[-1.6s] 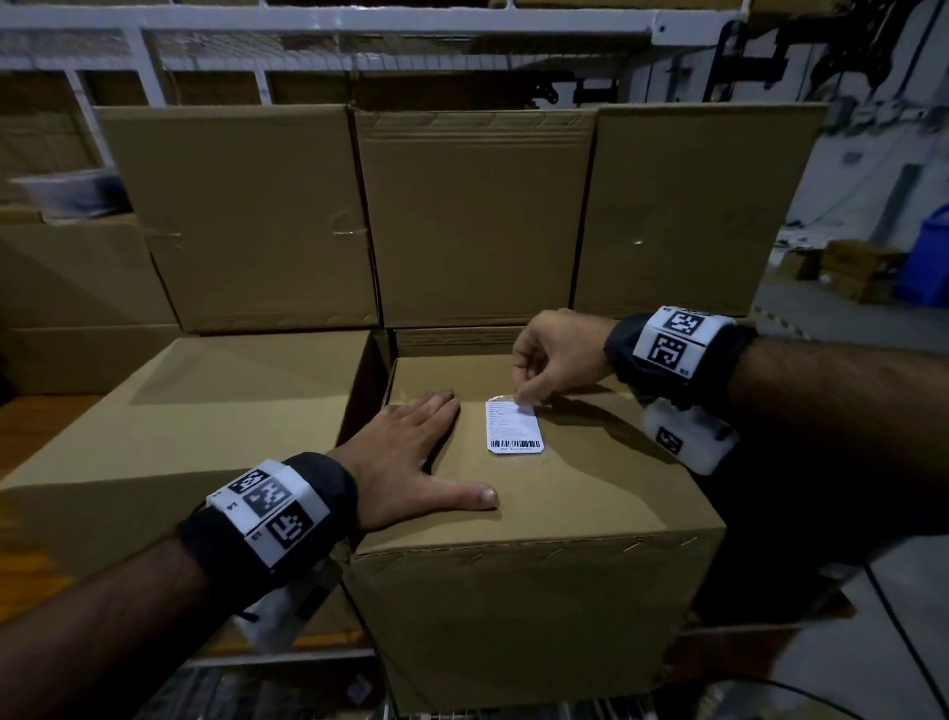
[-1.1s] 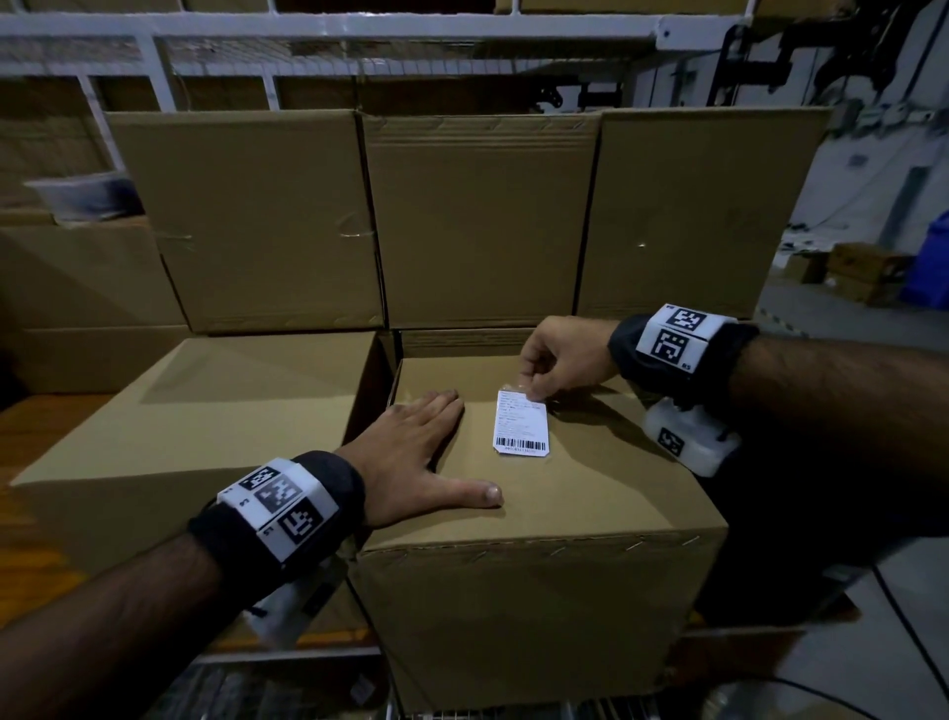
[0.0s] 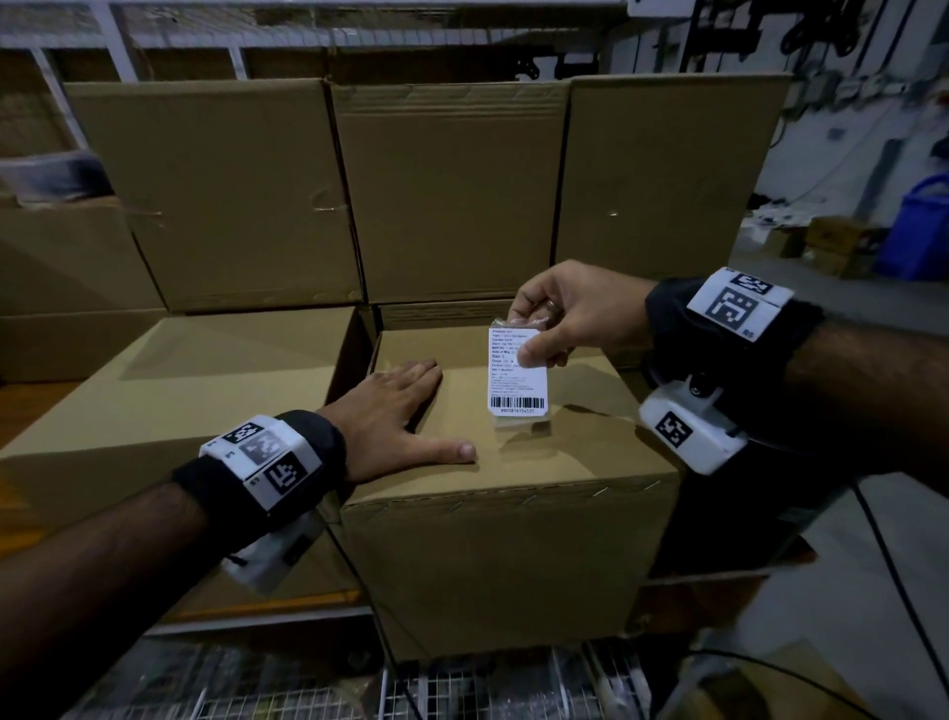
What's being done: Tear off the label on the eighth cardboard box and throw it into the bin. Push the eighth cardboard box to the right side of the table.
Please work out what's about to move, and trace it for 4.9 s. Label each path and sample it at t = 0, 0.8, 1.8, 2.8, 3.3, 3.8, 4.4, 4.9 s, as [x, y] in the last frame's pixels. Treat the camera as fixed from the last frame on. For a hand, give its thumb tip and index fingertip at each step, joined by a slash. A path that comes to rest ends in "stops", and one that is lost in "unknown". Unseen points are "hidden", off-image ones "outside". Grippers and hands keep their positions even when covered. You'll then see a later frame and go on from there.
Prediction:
white barcode label: [517, 371] [705, 364] [778, 410] hidden hidden hidden hidden hidden
left hand: [479, 450]/[444, 362] [666, 449]/[689, 322] [772, 425]/[772, 406] [534, 451]/[479, 395] [483, 522]/[438, 384] [487, 520]/[431, 381] stops
right hand: [517, 356]/[511, 339] [725, 351]/[716, 334] [787, 395]/[791, 395] [531, 414]/[515, 375] [476, 437]/[449, 390] [473, 430]/[442, 387] [506, 446]/[480, 391] [483, 433]/[463, 391]

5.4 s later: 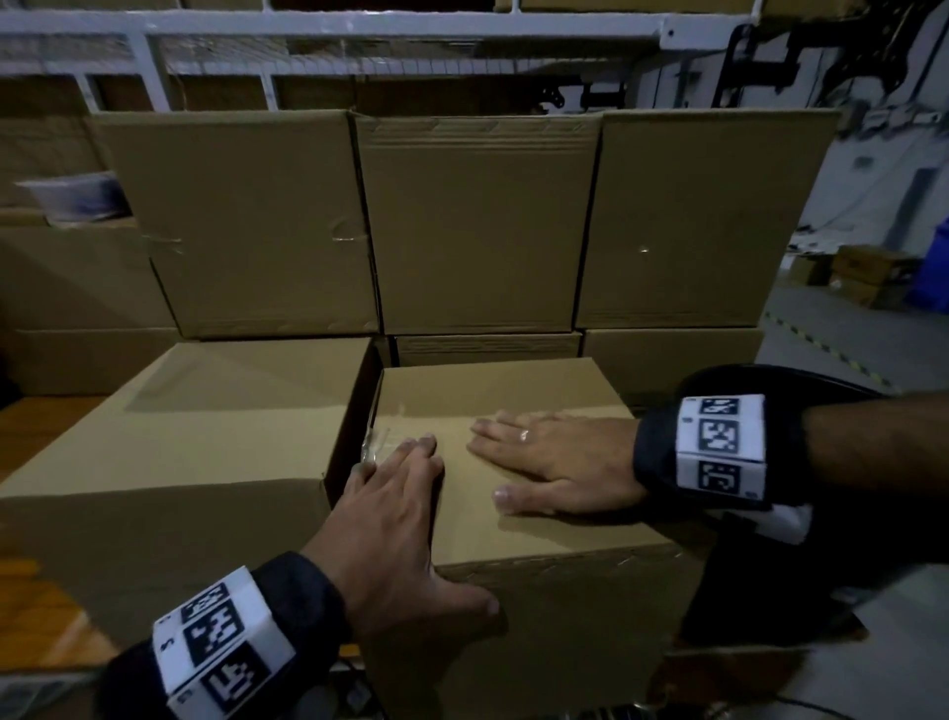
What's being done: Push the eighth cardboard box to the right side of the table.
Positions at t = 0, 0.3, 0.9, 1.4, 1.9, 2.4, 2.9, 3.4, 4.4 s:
brown cardboard box: [519, 537] [519, 543] [504, 521] [505, 500] [500, 484] [493, 493] [488, 494] [486, 490] [486, 507]
brown cardboard box: [185, 482] [185, 482] [185, 482] [185, 482] [185, 482] [185, 482] [185, 482] [223, 492] [205, 506]
left hand: [510, 598]/[448, 428] [506, 589]/[447, 424] [484, 547]/[452, 425] [476, 517]/[453, 415] [475, 498]/[451, 404] [428, 504]/[401, 413] [112, 438]/[33, 411] [159, 454]/[97, 430] [207, 499]/[175, 451]
right hand: [494, 489]/[472, 429] [554, 575]/[509, 451] [531, 560]/[506, 432] [522, 529]/[507, 417] [520, 512]/[505, 408] [519, 515]/[507, 408] [540, 516]/[544, 405] [537, 515]/[549, 411] [489, 509]/[502, 426]

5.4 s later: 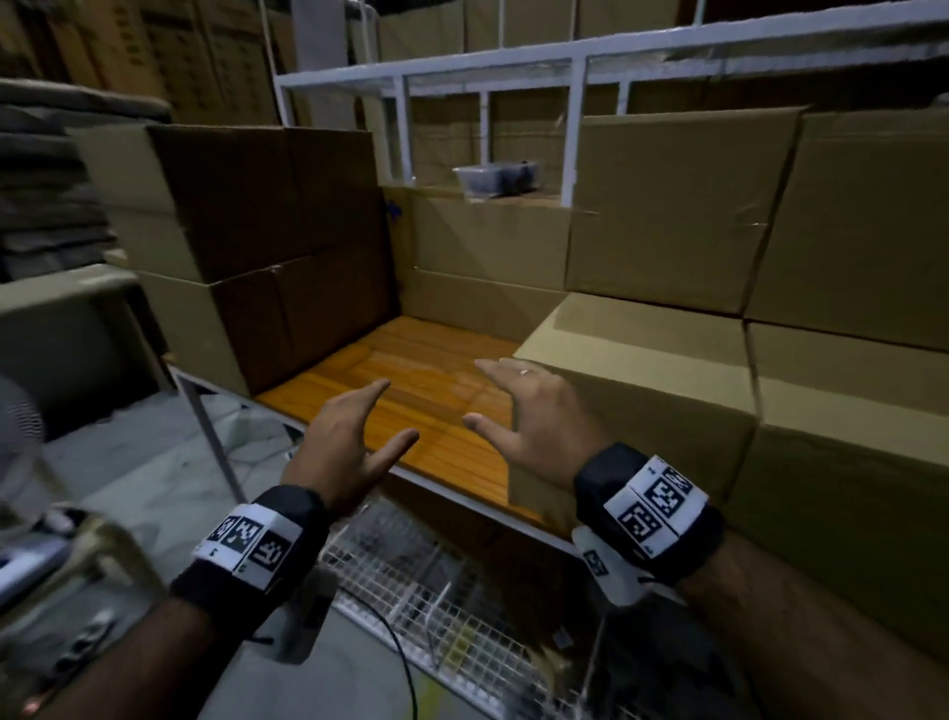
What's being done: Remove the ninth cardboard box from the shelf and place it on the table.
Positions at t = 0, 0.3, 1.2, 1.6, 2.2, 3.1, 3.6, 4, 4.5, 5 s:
left hand: [422, 431]/[394, 372] [306, 387]/[274, 330] [198, 276]/[159, 231] [152, 213]/[116, 175] [126, 182]/[90, 126] [127, 179]/[117, 128] [124, 177]/[123, 130] [144, 187]/[129, 124] [148, 195]/[140, 123] [146, 189]/[126, 126]
right hand: [468, 417]/[478, 358] [342, 371]/[358, 316] [230, 257]/[242, 226] [193, 205]/[204, 187] [137, 163]/[153, 121] [162, 173]/[187, 132] [173, 175]/[191, 130] [175, 185]/[180, 126] [179, 192]/[188, 131] [180, 194]/[187, 130]

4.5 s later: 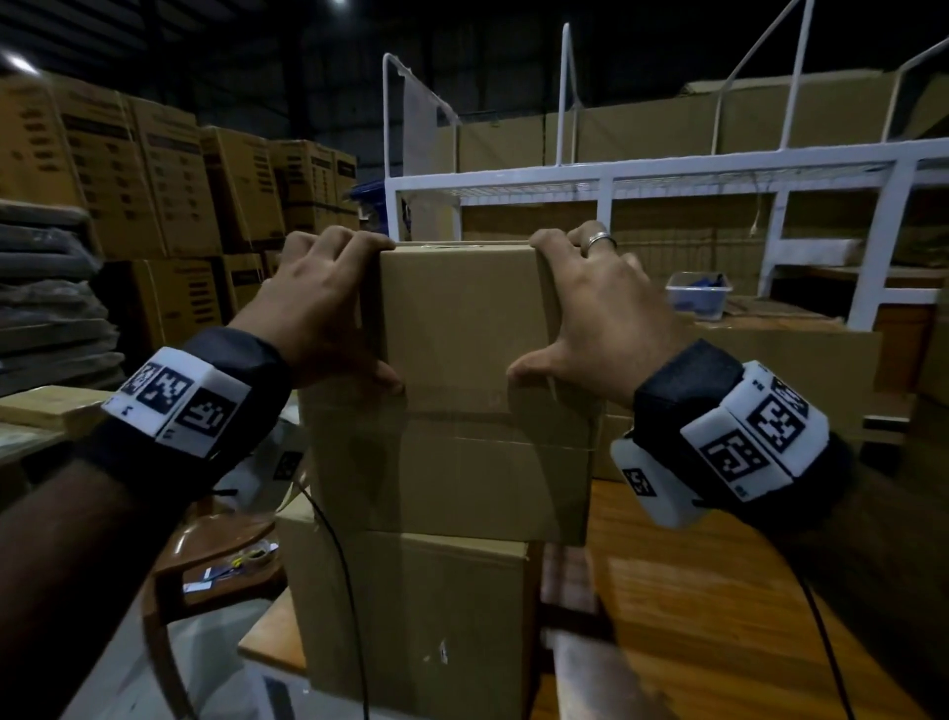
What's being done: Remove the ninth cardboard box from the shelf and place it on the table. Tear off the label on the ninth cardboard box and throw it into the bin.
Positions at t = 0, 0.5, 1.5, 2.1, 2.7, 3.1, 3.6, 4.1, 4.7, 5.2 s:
brown cardboard box: [452, 389] [448, 389] [534, 379] [849, 433] [920, 582] [899, 593] [892, 593] [946, 609] [911, 617] [911, 617]
left hand: [394, 375]/[389, 236] [391, 365]/[358, 242] [471, 367]/[437, 215] [822, 427]/[780, 225] outside/[885, 456] [925, 632]/[858, 503] [878, 623]/[859, 528] outside/[910, 550] [923, 534]/[821, 469] [920, 532]/[819, 463]
right hand: [506, 372]/[532, 251] [510, 375]/[538, 248] [615, 365]/[679, 219] outside outside outside outside outside outside [912, 501]/[856, 471]

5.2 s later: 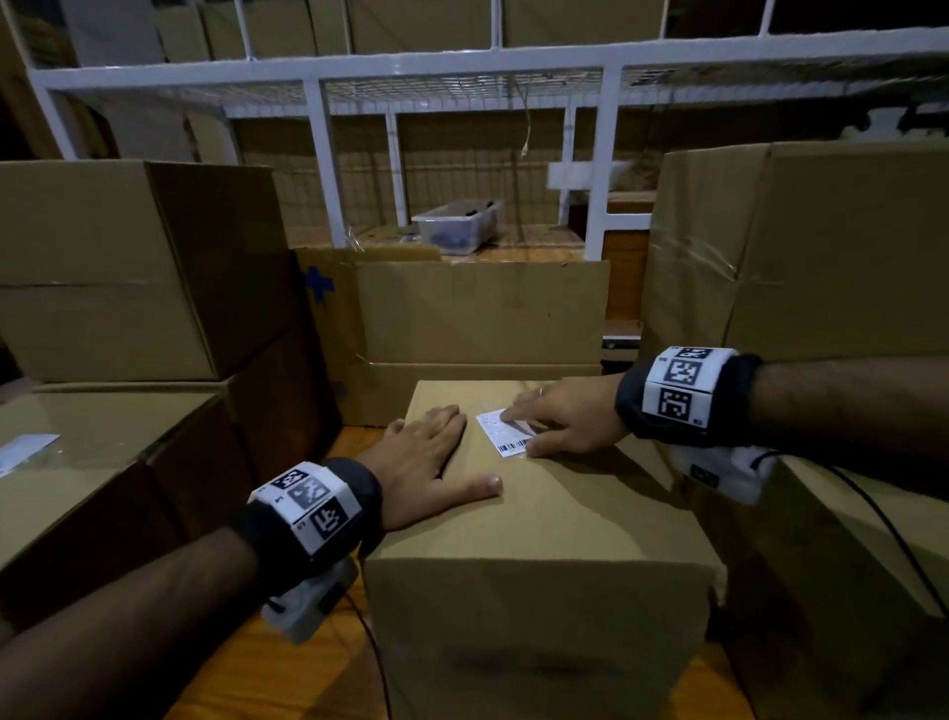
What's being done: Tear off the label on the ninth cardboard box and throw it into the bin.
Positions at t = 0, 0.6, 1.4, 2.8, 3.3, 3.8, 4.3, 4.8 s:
white barcode label: [507, 432] [508, 431] [509, 432] [542, 457] [580, 516] outside hidden outside
left hand: [496, 482]/[467, 411] [501, 482]/[467, 409] [500, 483]/[466, 409] [503, 482]/[463, 410] [517, 492]/[498, 435] [797, 607]/[752, 574] outside outside
right hand: [521, 446]/[503, 415] [498, 400]/[491, 401] [487, 401]/[479, 401] [530, 424]/[513, 390] [585, 440]/[573, 409] [831, 537]/[808, 469] outside outside

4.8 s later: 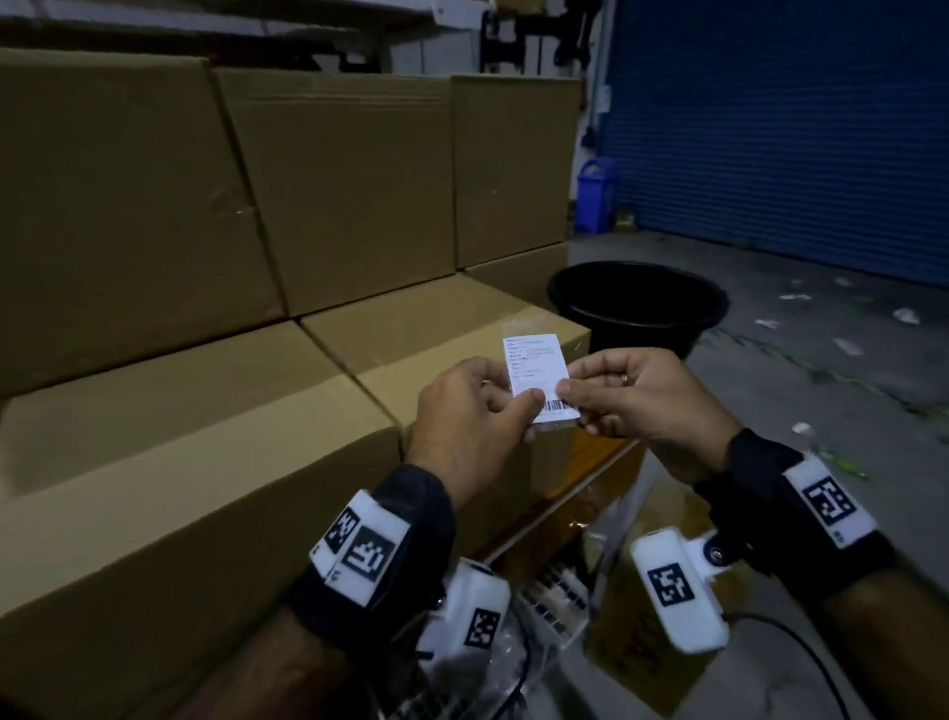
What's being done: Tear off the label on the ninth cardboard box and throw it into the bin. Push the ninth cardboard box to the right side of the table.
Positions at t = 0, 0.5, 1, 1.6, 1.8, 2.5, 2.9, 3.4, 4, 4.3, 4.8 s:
white barcode label: [540, 377] [650, 283] [637, 301] hidden hidden hidden hidden hidden hidden hidden hidden
left hand: [537, 392]/[521, 387] [628, 295]/[623, 285] [625, 286]/[617, 283] [583, 269]/[558, 255] [501, 297]/[459, 273] outside outside outside outside outside outside
right hand: [554, 392]/[559, 384] [661, 290]/[668, 292] [646, 307]/[652, 307] [595, 282]/[588, 267] [524, 306]/[510, 278] outside outside outside outside outside outside

